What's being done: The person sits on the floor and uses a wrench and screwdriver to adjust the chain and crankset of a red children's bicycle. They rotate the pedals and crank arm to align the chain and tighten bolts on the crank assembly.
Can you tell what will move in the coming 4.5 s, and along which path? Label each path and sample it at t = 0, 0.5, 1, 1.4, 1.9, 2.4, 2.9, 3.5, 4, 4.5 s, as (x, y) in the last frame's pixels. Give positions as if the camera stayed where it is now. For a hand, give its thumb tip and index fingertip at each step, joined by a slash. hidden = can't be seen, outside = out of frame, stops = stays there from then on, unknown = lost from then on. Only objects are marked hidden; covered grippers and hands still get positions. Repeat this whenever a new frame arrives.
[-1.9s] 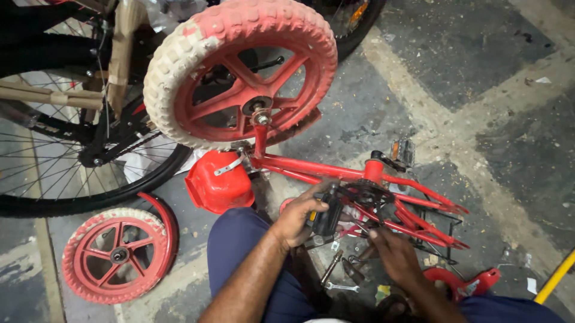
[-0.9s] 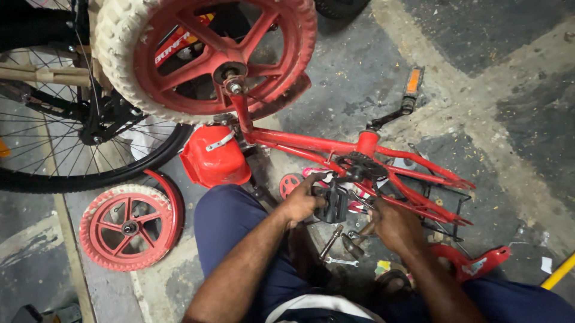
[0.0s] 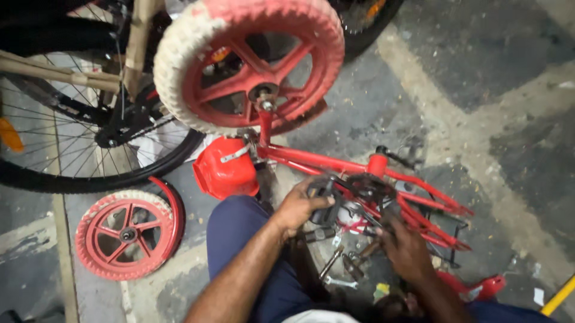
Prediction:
red children's bicycle: (328, 163) (320, 164) (320, 163) (311, 164) (322, 163) (326, 157) (318, 160) (312, 159) stops
black pedal and crank arm: (323, 205) (344, 203) (348, 200) (347, 194) (351, 207) (357, 199) (357, 202) (358, 194) (358, 190) (351, 190)
steel combination wrench: (364, 215) (387, 194) hidden hidden hidden hidden hidden (401, 181) hidden hidden
long steel ring spanner: hidden hidden hidden hidden hidden hidden (396, 269) (504, 111) (354, 75) (333, 92)
left hand: (330, 203)/(331, 180) (351, 205)/(352, 176) (358, 207)/(358, 185) (357, 206)/(361, 169) (353, 190)/(360, 179) (363, 191)/(364, 176) (366, 189)/(358, 173) (365, 185)/(361, 164) (362, 184)/(357, 165) (358, 183)/(355, 158)
right hand: (381, 233)/(384, 220) (404, 204)/(407, 195) (374, 183)/(379, 178) (364, 185)/(369, 180) (349, 251)/(348, 242) (364, 242)/(366, 238) (409, 272)/(393, 255) (451, 132)/(447, 114) (347, 101)/(366, 81) (328, 116)/(337, 88)

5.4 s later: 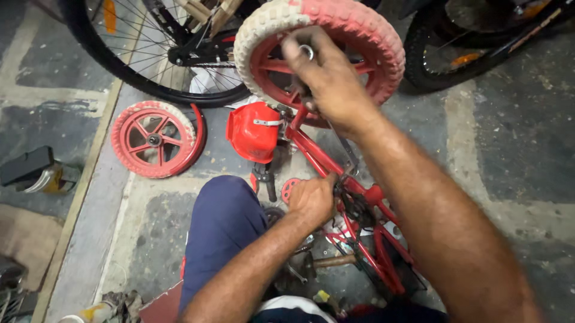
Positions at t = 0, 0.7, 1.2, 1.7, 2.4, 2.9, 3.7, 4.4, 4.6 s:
red children's bicycle: (323, 161) (319, 160) (331, 166) (333, 168) stops
black pedal and crank arm: (338, 196) (334, 199) (325, 198) (327, 195) (329, 201) (324, 197) (322, 199) stops
steel combination wrench: (350, 170) (348, 187) (347, 198) (354, 205) (345, 218) (347, 212) (345, 212) stops
long steel ring spanner: (329, 112) (361, 175) (388, 226) (395, 255) (385, 249) (389, 254) (382, 253) (380, 238) (381, 247)
left hand: (333, 196)/(332, 180) (330, 201)/(333, 180) (329, 200)/(329, 180) (333, 201)/(334, 179) (326, 202)/(338, 193) (330, 205)/(338, 184) (330, 217)/(334, 186) (332, 209)/(332, 193) (333, 216)/(327, 185)
right hand: (287, 59)/(292, 61) (287, 44)/(289, 75) (409, 268)/(409, 263) (406, 297)/(411, 271) (408, 259)/(412, 255) (428, 294)/(418, 285) (410, 298)/(403, 276) (401, 274)/(402, 271) (395, 291)/(393, 274)

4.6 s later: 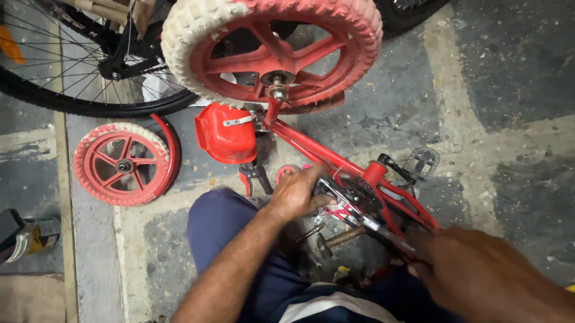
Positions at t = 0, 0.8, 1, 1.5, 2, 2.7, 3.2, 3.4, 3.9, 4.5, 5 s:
black pedal and crank arm: (319, 188) (321, 188) (321, 189) (324, 190) (326, 191) (323, 182) (348, 193) (348, 194) (351, 198) stops
long steel ring spanner: (397, 240) (382, 243) (378, 240) (361, 227) (342, 215) hidden hidden hidden (339, 243) stops
left hand: (334, 201)/(320, 169) (333, 204)/(329, 165) (334, 204)/(330, 169) (340, 203)/(333, 166) (340, 203)/(334, 166) (338, 203)/(332, 163) (364, 222)/(360, 187) (367, 223)/(361, 183) (365, 220)/(354, 185) (376, 220)/(358, 193) (371, 219)/(357, 197)
right hand: (419, 275)/(412, 253) (397, 267)/(394, 243) (384, 256)/(385, 238) (362, 234)/(362, 223) (336, 207)/(336, 195) (327, 195)/(326, 188) (312, 219)/(312, 219) (320, 219)/(320, 215) (377, 206)/(383, 190) (360, 199)/(372, 185) (354, 201)/(369, 195)

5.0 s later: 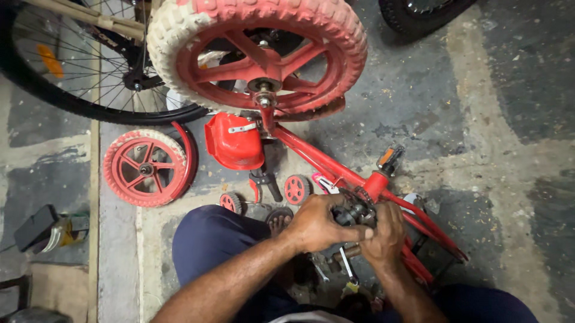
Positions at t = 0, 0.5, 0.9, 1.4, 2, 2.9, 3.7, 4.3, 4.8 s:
black pedal and crank arm: (346, 214) (342, 205) (320, 194) (318, 192) (326, 193) (340, 200) (344, 203) (367, 213) (391, 255)
steel combination wrench: hidden hidden hidden hidden hidden hidden (353, 205) (418, 220) (461, 259)
left hand: (366, 236)/(356, 211) (358, 238)/(344, 187) (334, 221)/(328, 177) (333, 216)/(332, 178) (340, 214)/(333, 177) (352, 225)/(352, 187) (359, 226)/(340, 171) (386, 245)/(375, 190) (407, 278)/(391, 244)
right hand: (355, 215)/(373, 210) (363, 214)/(385, 192) (382, 241)/(389, 226) (358, 242)/(359, 229) (338, 209)/(337, 197) (346, 220)/(345, 213) (371, 216)/(365, 204) (434, 231)/(434, 210) (484, 267)/(493, 257)

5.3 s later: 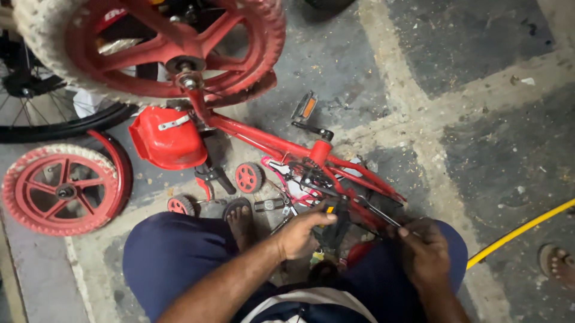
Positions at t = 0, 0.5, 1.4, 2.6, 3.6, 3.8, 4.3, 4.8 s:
red children's bicycle: (268, 140) (268, 139) (273, 140) (278, 138) (281, 148) (279, 150) (273, 146) (270, 137)
black pedal and crank arm: (333, 224) (332, 224) (321, 209) (319, 205) hidden hidden hidden (319, 218)
steel combination wrench: (385, 217) (382, 219) (381, 220) hidden hidden hidden (295, 211) (346, 218)
left hand: (329, 219)/(341, 205) (331, 219)/(344, 206) (329, 217)/(328, 198) (319, 199)/(318, 191) (322, 218)/(321, 201) (320, 222)/(320, 204) (324, 234)/(326, 211) (328, 214)/(325, 188)
right hand: (400, 232)/(402, 228) (403, 230)/(404, 227) (401, 230)/(400, 219) (316, 223)/(308, 206) (264, 194)/(265, 187) (270, 197)/(273, 201) (289, 213)/(292, 205) (370, 223)/(374, 222)

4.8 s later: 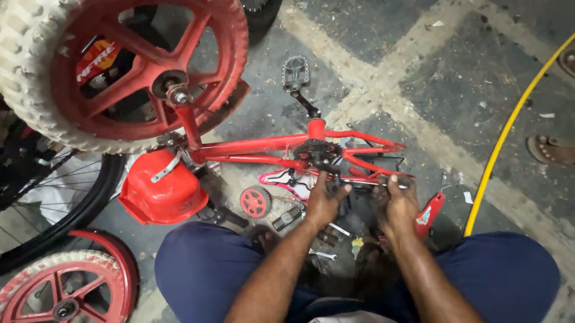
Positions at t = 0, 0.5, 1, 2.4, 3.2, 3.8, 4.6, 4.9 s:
black pedal and crank arm: (343, 197) (342, 195) (342, 192) (332, 189) (334, 197) stops
steel combination wrench: (368, 183) (365, 178) (362, 172) (367, 179) (354, 186) (366, 182) (347, 169) (356, 187)
right hand: (392, 174)/(394, 172) (380, 167)/(385, 164) (352, 171)/(364, 169) (379, 168)/(388, 166) (360, 178)/(348, 174) (381, 167)/(391, 162) (346, 167)/(355, 164) (362, 177)/(361, 176)

